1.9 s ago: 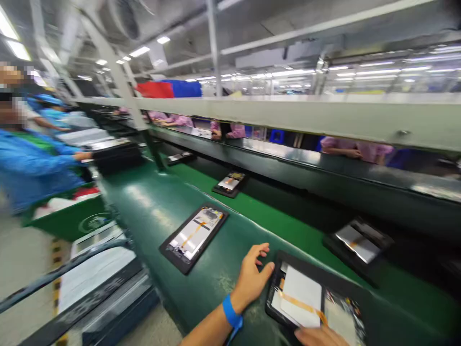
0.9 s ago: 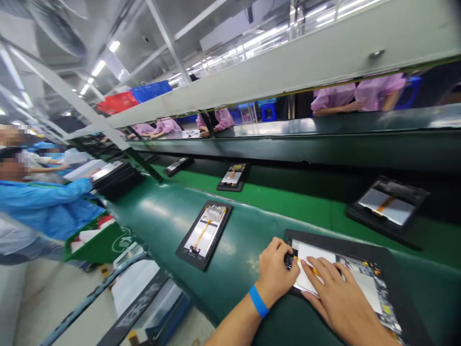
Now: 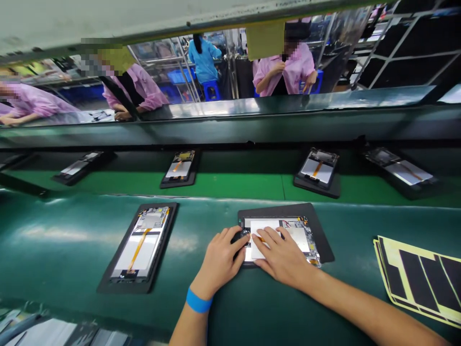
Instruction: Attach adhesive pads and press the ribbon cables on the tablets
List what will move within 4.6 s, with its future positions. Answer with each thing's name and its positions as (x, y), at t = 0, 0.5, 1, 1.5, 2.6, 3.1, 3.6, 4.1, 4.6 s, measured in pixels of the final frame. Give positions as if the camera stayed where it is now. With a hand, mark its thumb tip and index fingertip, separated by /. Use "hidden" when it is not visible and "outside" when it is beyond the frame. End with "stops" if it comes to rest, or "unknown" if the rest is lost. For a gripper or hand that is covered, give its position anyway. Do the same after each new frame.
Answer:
right hand: (253, 260)/(252, 238) (255, 261)/(252, 239) (257, 258)/(252, 238) (260, 255)/(251, 238) (262, 251)/(252, 238) (262, 251)/(251, 239) (263, 250)/(251, 238) (263, 249)/(252, 238) (244, 241)/(241, 239)

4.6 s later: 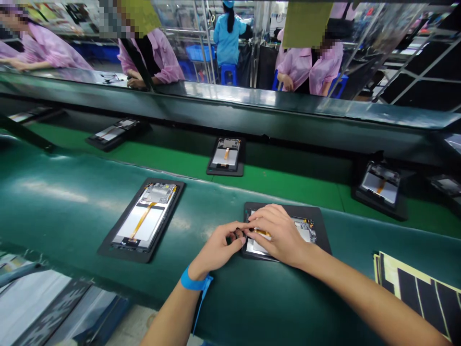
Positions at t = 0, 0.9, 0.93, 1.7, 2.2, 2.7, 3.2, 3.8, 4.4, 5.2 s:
left hand: (246, 239)/(254, 229) (252, 252)/(243, 206) (253, 254)/(245, 207) (246, 259)/(258, 216) (251, 261)/(263, 216) (250, 238)/(260, 216) (242, 241)/(261, 217) (248, 229)/(255, 218) (248, 235)/(253, 234) (248, 237)/(252, 235)
right hand: (251, 232)/(248, 229) (250, 230)/(248, 230) (250, 231)/(248, 230) (259, 239)/(252, 238) (262, 234)/(259, 238) (265, 230)/(265, 235) (258, 235)/(255, 234) (264, 230)/(263, 235) (259, 234)/(256, 238) (258, 237)/(254, 239)

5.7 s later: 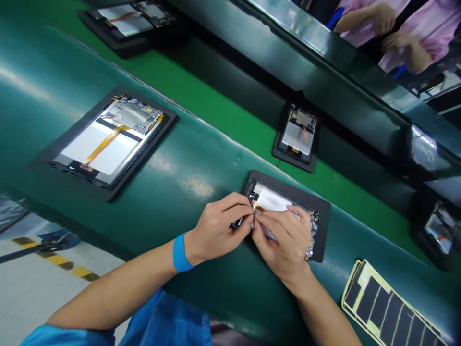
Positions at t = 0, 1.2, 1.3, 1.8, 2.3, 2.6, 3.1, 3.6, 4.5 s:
left hand: (249, 213)/(256, 216) (249, 215)/(256, 216) (249, 215)/(257, 217) (250, 217)/(258, 219) (250, 218)/(256, 221) (251, 217)/(252, 223) (249, 217)/(251, 224) (247, 218)/(251, 225) (245, 209)/(251, 211)

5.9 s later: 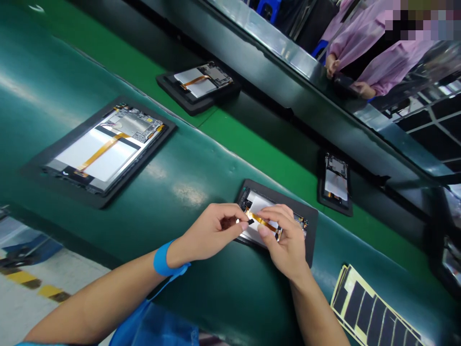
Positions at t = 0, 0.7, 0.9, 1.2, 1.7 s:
left hand: (248, 224)/(247, 231) (235, 211)/(245, 210) (230, 211)/(241, 212) (232, 218)/(241, 217) (235, 223)/(244, 215)
right hand: (257, 225)/(255, 219) (257, 214)/(257, 217) (251, 214)/(250, 218) (250, 210)/(248, 214) (254, 206)/(254, 204)

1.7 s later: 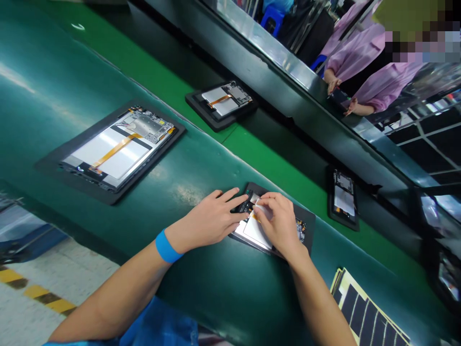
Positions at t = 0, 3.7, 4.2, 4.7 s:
open tablet on black foam tray: (272, 223) (357, 187) stops
right hand: (257, 208)/(257, 206) (413, 290)/(403, 281) (397, 234)/(387, 234) (383, 228)/(382, 237)

